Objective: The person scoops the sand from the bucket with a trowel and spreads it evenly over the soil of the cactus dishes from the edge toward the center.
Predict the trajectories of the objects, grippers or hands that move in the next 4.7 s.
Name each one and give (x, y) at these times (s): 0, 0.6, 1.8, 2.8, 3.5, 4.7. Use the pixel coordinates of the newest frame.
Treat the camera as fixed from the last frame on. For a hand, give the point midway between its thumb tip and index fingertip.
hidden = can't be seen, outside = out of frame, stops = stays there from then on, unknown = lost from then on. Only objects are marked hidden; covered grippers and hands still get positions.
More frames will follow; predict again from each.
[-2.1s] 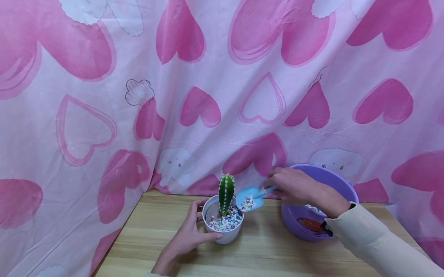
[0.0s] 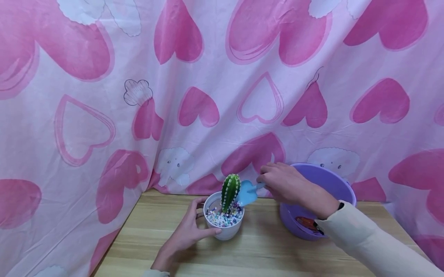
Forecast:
light blue trowel: (253, 190) (252, 189) (268, 185) (307, 179) (314, 192) (313, 202)
left hand: (214, 214) (214, 212) (206, 201) (268, 220) (291, 207) (298, 200)
right hand: (263, 189) (264, 188) (283, 186) (325, 185) (330, 191) (328, 198)

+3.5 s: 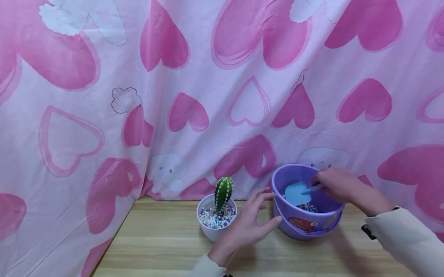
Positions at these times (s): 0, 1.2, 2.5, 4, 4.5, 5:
light blue trowel: (305, 192) (304, 201) (298, 201) (304, 191) stops
left hand: (281, 208) (289, 200) (288, 199) (288, 200) (287, 199) (275, 212)
right hand: (319, 190) (318, 197) (307, 202) (320, 194) stops

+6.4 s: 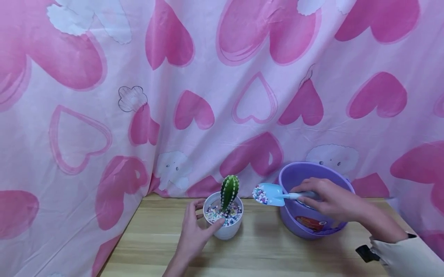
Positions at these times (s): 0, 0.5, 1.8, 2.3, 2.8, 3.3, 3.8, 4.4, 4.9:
light blue trowel: (279, 196) (272, 197) (258, 201) (257, 200) (255, 199) (256, 197) (256, 197) (254, 195) (254, 193)
right hand: (296, 200) (289, 200) (274, 202) (271, 199) (270, 199) (271, 197) (272, 197) (264, 195) (264, 194)

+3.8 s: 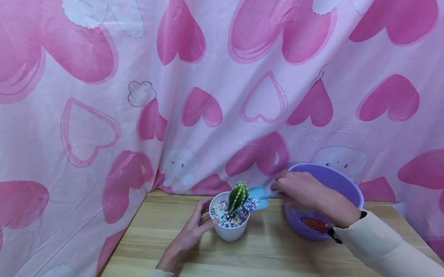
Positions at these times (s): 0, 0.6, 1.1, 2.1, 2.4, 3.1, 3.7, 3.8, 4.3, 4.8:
light blue trowel: (263, 196) (262, 195) (262, 192) (263, 189) (271, 184) (315, 177) (329, 187) (328, 190) (322, 197) (321, 200)
left hand: (216, 209) (215, 210) (215, 206) (215, 204) (215, 202) (229, 226) (294, 223) (299, 215) (310, 207) (310, 206)
right hand: (280, 197) (271, 195) (272, 193) (274, 190) (288, 186) (336, 183) (350, 190) (348, 190) (341, 192) (337, 198)

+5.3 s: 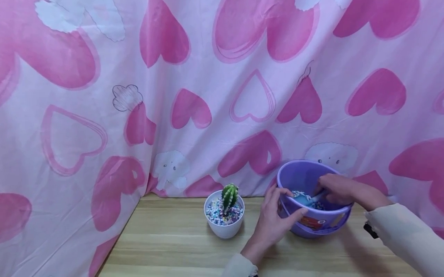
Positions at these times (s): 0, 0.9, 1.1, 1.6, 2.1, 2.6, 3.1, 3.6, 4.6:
light blue trowel: (308, 200) (305, 196) (306, 195) (309, 194) (313, 189) (314, 187) (310, 188) (304, 188) (273, 195)
left hand: (300, 204) (301, 203) (300, 203) (295, 202) (271, 247) (218, 241) (219, 215) stops
right hand: (321, 200) (318, 197) (321, 196) (326, 194) (333, 191) (334, 190) (330, 191) (325, 193) (292, 197)

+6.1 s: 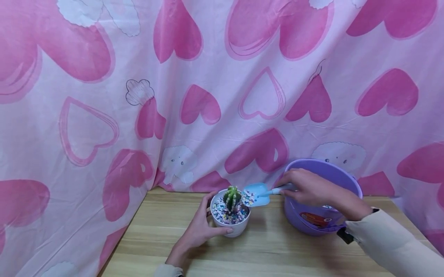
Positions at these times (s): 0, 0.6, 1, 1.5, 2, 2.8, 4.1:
light blue trowel: (264, 194) (263, 192) (263, 191) (262, 190) (260, 188) (258, 185) (312, 168)
right hand: (279, 193) (278, 193) (276, 192) (274, 192) (270, 189) (271, 185) (331, 175)

